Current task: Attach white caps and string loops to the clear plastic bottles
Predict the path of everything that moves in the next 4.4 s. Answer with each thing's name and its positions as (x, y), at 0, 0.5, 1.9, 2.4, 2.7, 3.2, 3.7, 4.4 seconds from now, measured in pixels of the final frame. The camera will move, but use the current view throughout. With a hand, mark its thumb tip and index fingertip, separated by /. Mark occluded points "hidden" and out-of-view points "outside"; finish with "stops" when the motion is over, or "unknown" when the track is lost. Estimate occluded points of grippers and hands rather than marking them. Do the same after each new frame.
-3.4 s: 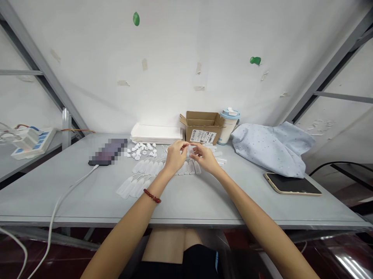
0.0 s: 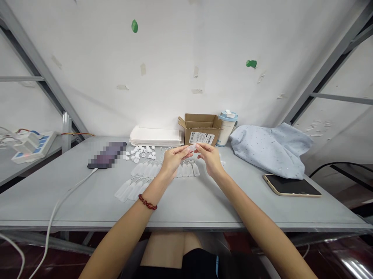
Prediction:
clear plastic bottle: (190, 150) (192, 154) (151, 193) (146, 193) stops
white string loop: (196, 146) hidden hidden hidden hidden hidden (155, 181) (155, 181)
left hand: (192, 148)/(191, 146) (199, 159)/(193, 147) (152, 202)/(157, 187) (148, 201)/(153, 188) (146, 201)/(153, 187) (153, 185)/(158, 175) (154, 151)/(162, 151) (153, 149)/(162, 147)
right hand: (196, 145)/(194, 146) (196, 146)/(192, 149) (156, 188)/(160, 197) (154, 194)/(158, 199) (153, 196)/(155, 197) (159, 187)/(157, 191) (202, 149)/(198, 149) (210, 154)/(205, 151)

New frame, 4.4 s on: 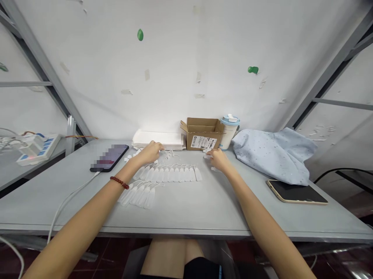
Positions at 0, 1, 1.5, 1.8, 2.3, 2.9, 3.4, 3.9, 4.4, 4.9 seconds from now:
clear plastic bottle: (208, 157) (188, 158) (190, 158) (191, 158) (193, 157) (191, 160) (190, 161) (179, 172) (160, 198) (154, 200)
white string loop: (163, 150) (186, 152) (188, 151) (189, 150) (189, 146) (191, 151) (191, 150) hidden hidden hidden
left hand: (155, 152)/(164, 151) (184, 159)/(189, 152) (186, 160)/(192, 153) (187, 161)/(192, 152) (189, 162)/(196, 153) (192, 163)/(195, 153) (193, 165)/(195, 153) (184, 176)/(184, 164) (159, 206)/(166, 189) (151, 210)/(161, 191)
right hand: (212, 158)/(207, 155) (189, 161)/(188, 156) (190, 161)/(188, 152) (191, 160)/(189, 152) (193, 156)/(192, 151) (191, 157)/(193, 154) (190, 158)/(192, 156) (181, 168)/(183, 168) (167, 195)/(165, 196) (163, 202)/(159, 197)

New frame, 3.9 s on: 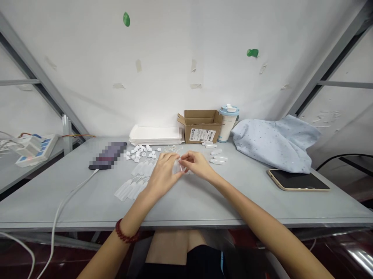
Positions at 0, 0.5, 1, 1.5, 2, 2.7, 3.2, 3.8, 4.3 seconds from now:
clear plastic bottle: (177, 166) (159, 192) (154, 195) (155, 195) (155, 193) (155, 193) (155, 192) stops
row of clear plastic bottles: (129, 189) (129, 189) (134, 191) (137, 193) (138, 191) (136, 190) (139, 189) (140, 187) (129, 187)
left hand: (182, 170)/(182, 158) (158, 200)/(165, 183) (151, 205)/(160, 186) (149, 207)/(149, 173) (147, 204)/(146, 172) (143, 202)/(141, 166) (149, 203)/(144, 163) (151, 197)/(145, 163) (150, 174)/(151, 157)
right hand: (179, 162)/(181, 162) (166, 189)/(164, 190) (162, 196)/(158, 192) (158, 203)/(161, 194) (160, 197)/(164, 193) (161, 197)/(163, 192) (161, 197)/(163, 192) (160, 195)/(165, 192) (170, 175)/(167, 177)

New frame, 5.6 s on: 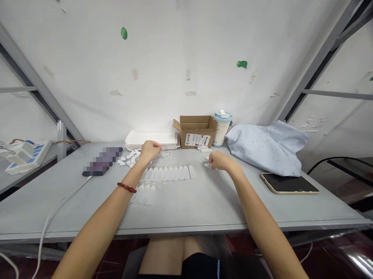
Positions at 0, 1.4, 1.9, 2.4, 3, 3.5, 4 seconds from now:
clear plastic bottle: (209, 164) (180, 162) (183, 159) (185, 157) (186, 155) (184, 160) (184, 159)
white string loop: (162, 150) (178, 154) (181, 152) (182, 146) (183, 141) hidden hidden
left hand: (162, 149)/(163, 149) (177, 154)/(180, 155) (178, 155)/(183, 156) (180, 156)/(184, 154) (189, 162)/(187, 148) (187, 163)/(191, 153) (191, 164)/(190, 152)
right hand: (215, 168)/(211, 166) (182, 165)/(180, 161) (182, 160)/(180, 153) (182, 157)/(183, 153) (186, 154)/(183, 151) (183, 157)/(182, 157) (184, 154)/(181, 156)

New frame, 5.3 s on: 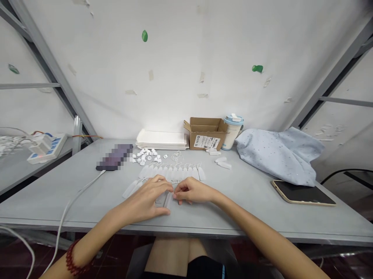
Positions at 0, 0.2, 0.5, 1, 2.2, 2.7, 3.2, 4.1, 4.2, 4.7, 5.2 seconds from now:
clear plastic bottle: (225, 165) (225, 165) (225, 165) (225, 165) hidden (220, 162) (214, 161) (193, 160) stops
white string loop: hidden hidden hidden hidden (179, 157) (180, 152) (175, 147) (187, 153) (188, 153) (190, 151) (191, 148)
left hand: (169, 212)/(175, 195) (168, 207)/(173, 193) (168, 204)/(172, 192) (166, 203)/(172, 189) (171, 160)/(178, 160) (174, 156)/(181, 153) (172, 156)/(179, 145) (186, 158)/(190, 159) (186, 158)/(190, 159) (187, 158)/(193, 157) (188, 158)/(194, 158)
right hand: (174, 198)/(176, 203) (173, 196)/(173, 200) (172, 196)/(170, 197) (172, 197)/(171, 198) (220, 159)/(216, 158) (225, 166)/(221, 163) (213, 164)/(211, 162) (192, 161)/(190, 159) (192, 162)/(190, 160) (193, 162)/(190, 156) (194, 161)/(192, 155)

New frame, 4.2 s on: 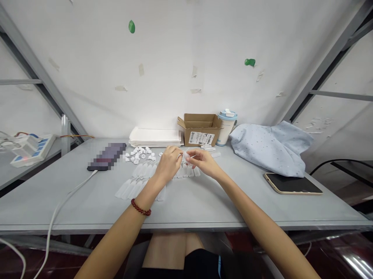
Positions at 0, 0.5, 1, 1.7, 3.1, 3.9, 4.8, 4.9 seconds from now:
clear plastic bottle: (186, 157) (187, 157) (188, 156) (190, 156) (171, 194) (168, 192) stops
left hand: (180, 155)/(185, 156) (181, 155)/(187, 153) (182, 155)/(188, 154) (186, 157)/(190, 150) (171, 202)/(175, 184) (167, 199)/(176, 185) (169, 198)/(176, 184) (173, 192)/(177, 182)
right hand: (186, 158)/(184, 156) (187, 158)/(184, 153) (188, 157)/(186, 152) (188, 155)/(189, 152) (176, 188)/(176, 191) (174, 191)/(171, 191) (174, 188)/(172, 188) (177, 182)/(175, 183)

